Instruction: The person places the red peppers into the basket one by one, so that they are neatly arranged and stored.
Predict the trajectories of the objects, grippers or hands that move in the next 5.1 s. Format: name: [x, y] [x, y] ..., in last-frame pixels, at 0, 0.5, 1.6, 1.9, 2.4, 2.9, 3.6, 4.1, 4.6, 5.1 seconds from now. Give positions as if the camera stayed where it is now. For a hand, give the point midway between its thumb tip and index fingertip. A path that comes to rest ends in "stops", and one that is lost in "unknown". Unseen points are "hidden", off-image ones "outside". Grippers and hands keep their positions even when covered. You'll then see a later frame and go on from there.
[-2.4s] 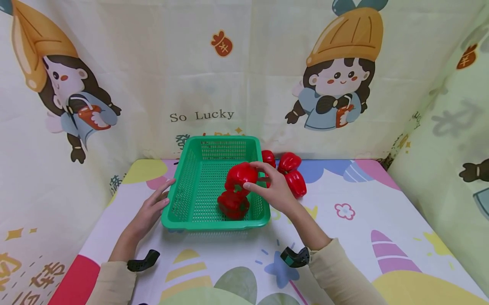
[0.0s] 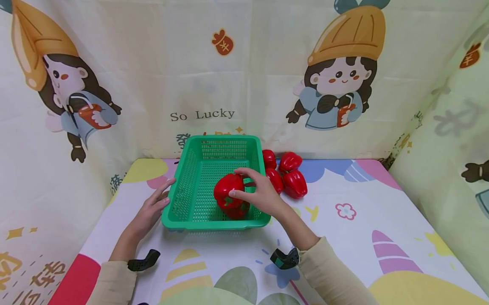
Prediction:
red bell pepper: [229, 191] [227, 193] [224, 196] [220, 201] [210, 203] stops
right hand: [232, 184] [229, 185] [225, 187] [225, 187] [228, 185] [232, 183] [237, 182] [241, 179] [244, 178] [253, 175]

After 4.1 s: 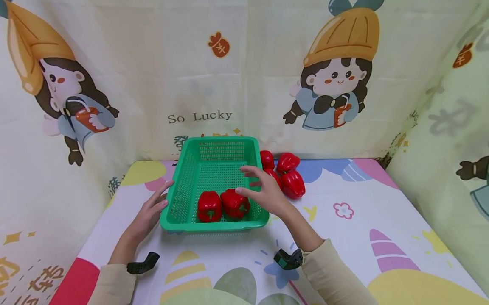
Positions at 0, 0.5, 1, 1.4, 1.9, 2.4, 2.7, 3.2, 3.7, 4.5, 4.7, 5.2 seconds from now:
right hand: [238, 180] [242, 179] [251, 176] [259, 174] [270, 173] [273, 174] [275, 174] [279, 174] [282, 174] [286, 174] stops

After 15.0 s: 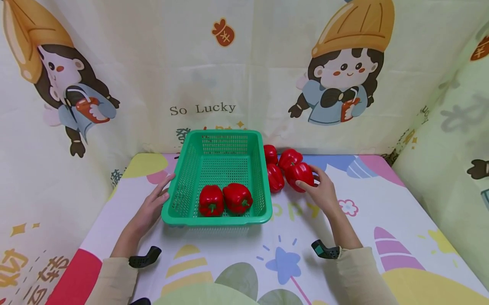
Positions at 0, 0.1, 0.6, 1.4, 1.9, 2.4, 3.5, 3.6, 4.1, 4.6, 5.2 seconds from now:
red bell pepper: [300, 177] [299, 176] [299, 174] [297, 172] [296, 172] [294, 171] [291, 170] [290, 170] [288, 169] [285, 169] [281, 168]
right hand: [305, 174] [305, 173] [303, 171] [302, 169] [301, 169] [299, 169] [295, 167] [294, 167] [292, 166] [290, 165] [286, 164]

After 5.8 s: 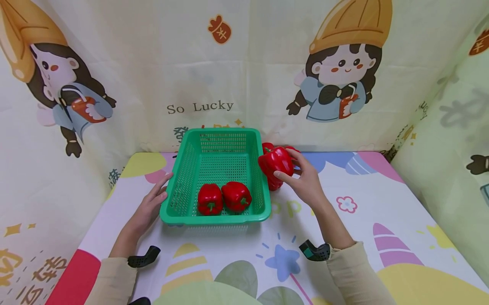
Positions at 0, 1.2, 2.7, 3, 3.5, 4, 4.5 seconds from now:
red bell pepper: [276, 165] [270, 163] [263, 163] [260, 162] [258, 162] [255, 162] [253, 162]
right hand: [280, 162] [274, 161] [266, 160] [263, 160] [261, 160] [258, 159] [256, 159]

